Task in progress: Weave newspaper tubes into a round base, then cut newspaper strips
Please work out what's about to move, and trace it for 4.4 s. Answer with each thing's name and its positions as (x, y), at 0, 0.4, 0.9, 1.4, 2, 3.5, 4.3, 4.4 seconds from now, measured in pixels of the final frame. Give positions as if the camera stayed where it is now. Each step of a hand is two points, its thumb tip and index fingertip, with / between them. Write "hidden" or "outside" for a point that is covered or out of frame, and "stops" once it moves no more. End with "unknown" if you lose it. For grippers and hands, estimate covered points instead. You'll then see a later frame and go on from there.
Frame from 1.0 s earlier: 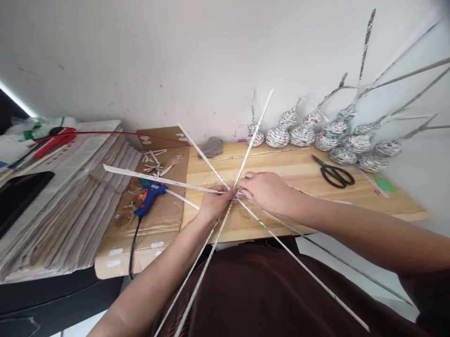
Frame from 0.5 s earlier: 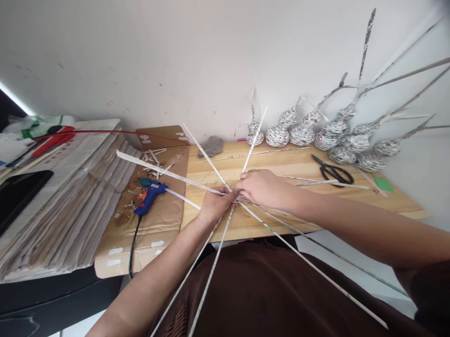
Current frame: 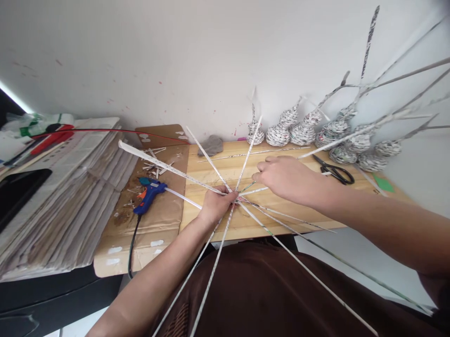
star-shaped woven newspaper tube base: (236, 196) (235, 194) (233, 196) (232, 194) (233, 193) (230, 186) stops
left hand: (239, 192)/(236, 198) (239, 190)/(236, 197) (240, 188)/(234, 195) (239, 187)/(234, 191) (239, 188)/(234, 191) (234, 177)/(230, 182) (232, 180)/(227, 184) (233, 179)/(227, 185)
right hand: (266, 180)/(264, 184) (242, 195)/(245, 198) (238, 201)/(236, 203) (245, 201)/(236, 197) (251, 198)/(254, 206) (240, 188)/(239, 181) (229, 188)/(231, 184) (229, 187)/(231, 184)

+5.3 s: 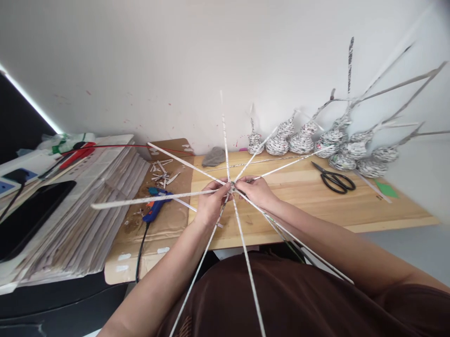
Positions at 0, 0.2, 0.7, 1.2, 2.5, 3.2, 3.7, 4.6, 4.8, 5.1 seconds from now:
star-shaped woven newspaper tube base: (232, 186) (234, 179) (233, 168) (237, 162) (234, 163) (235, 164) (236, 165) (235, 170) stops
left hand: (233, 184)/(229, 181) (232, 191)/(228, 178) (231, 164)/(229, 163) (238, 156)/(232, 163) (237, 159)/(234, 161) (240, 164)/(236, 161) (239, 165)/(238, 161) (240, 168)/(237, 166) stops
right hand: (236, 184)/(237, 190) (238, 177)/(239, 183) (237, 164)/(239, 167) (236, 158)/(238, 162) (238, 161)/(238, 162) (237, 165)/(238, 166) (249, 162)/(245, 163) (255, 165)/(246, 169) (255, 167)/(250, 170) (247, 175)/(243, 178)

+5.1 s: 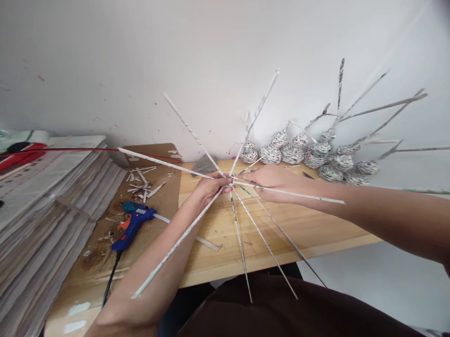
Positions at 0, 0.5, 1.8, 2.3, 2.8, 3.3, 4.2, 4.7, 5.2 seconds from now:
left hand: (235, 181)/(232, 177) (233, 177)/(232, 176) (231, 173)/(229, 174) (235, 174)/(228, 175) (235, 173)/(227, 172) (237, 173)/(229, 172) (233, 172)/(224, 171) stops
right hand: (247, 187)/(242, 190) (248, 187)/(232, 182) (242, 194)/(231, 184) (239, 192)/(233, 192) (231, 179)/(232, 181) (232, 178)/(236, 178) (232, 176)/(234, 177) (233, 175)/(228, 176) (232, 176)/(230, 177)

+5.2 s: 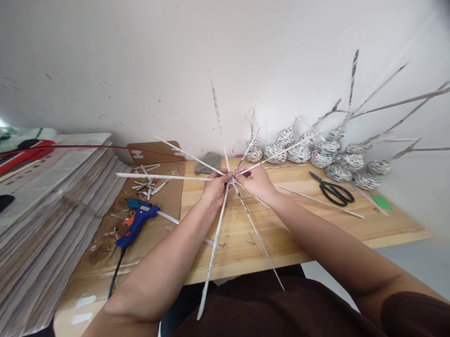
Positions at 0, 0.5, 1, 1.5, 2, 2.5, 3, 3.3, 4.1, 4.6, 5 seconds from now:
star-shaped woven newspaper tube base: (232, 178) (232, 178) (233, 178) (234, 178) (234, 176) (235, 176) (235, 178) (231, 180) (230, 175) (235, 173) (248, 168)
left hand: (235, 173)/(226, 171) (234, 174)/(227, 170) (237, 172)/(230, 169) (238, 173)/(231, 170) (240, 172)/(231, 167) (239, 174)/(232, 169) (239, 174)/(234, 170) (236, 174)/(230, 171) (234, 170)/(226, 167) (236, 169)/(233, 162) (240, 184)/(243, 163)
right hand: (235, 175)/(233, 176) (234, 175)/(236, 175) (237, 175)/(236, 175) (239, 176)/(237, 178) (238, 178)/(236, 176) (243, 176)/(239, 173) (242, 178)/(238, 176) (235, 180)/(237, 180) (233, 173)/(233, 175) (236, 169)/(239, 172) (250, 166)/(255, 167)

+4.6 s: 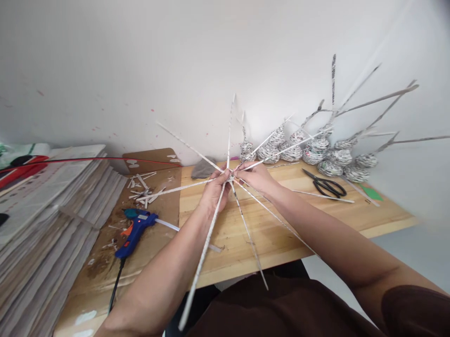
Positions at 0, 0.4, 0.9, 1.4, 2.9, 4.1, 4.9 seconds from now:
star-shaped woven newspaper tube base: (231, 176) (242, 170) (244, 176) (245, 182) (237, 190) (234, 187) (234, 187)
left hand: (230, 172)/(227, 165) (236, 186)/(237, 165) (235, 175)/(237, 177) (246, 179)/(245, 182) (240, 187)/(236, 187) (239, 183)/(233, 185) (243, 183)/(238, 184)
right hand: (231, 172)/(234, 174) (244, 168)/(249, 168) (245, 176)/(249, 175) (248, 180)/(251, 180) (238, 186)/(241, 189) (237, 187)/(236, 186) (240, 189)/(240, 186)

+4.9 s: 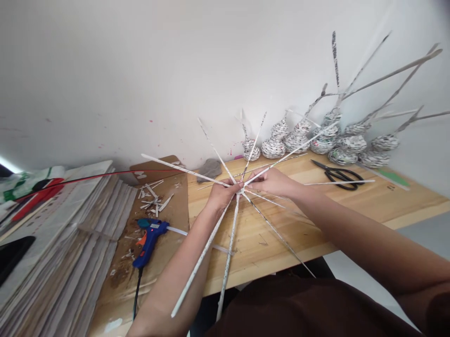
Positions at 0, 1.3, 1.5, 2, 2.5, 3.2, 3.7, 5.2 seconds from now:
star-shaped woven newspaper tube base: (240, 188) (241, 189) (243, 190) (241, 190) (240, 189) (246, 189) stops
left hand: (249, 183)/(244, 185) (246, 186)/(242, 183) (250, 186)/(243, 185) (248, 183)/(242, 186) (245, 182)/(240, 185) (253, 186)/(242, 178) (259, 187)/(247, 182) (255, 186)/(246, 180)
right hand: (246, 189)/(246, 186) (286, 161)/(285, 161) (262, 184)/(258, 182) (247, 185)/(247, 187) (251, 191)/(245, 192) (263, 195)/(251, 189) (273, 196)/(267, 200) (253, 187)/(255, 192)

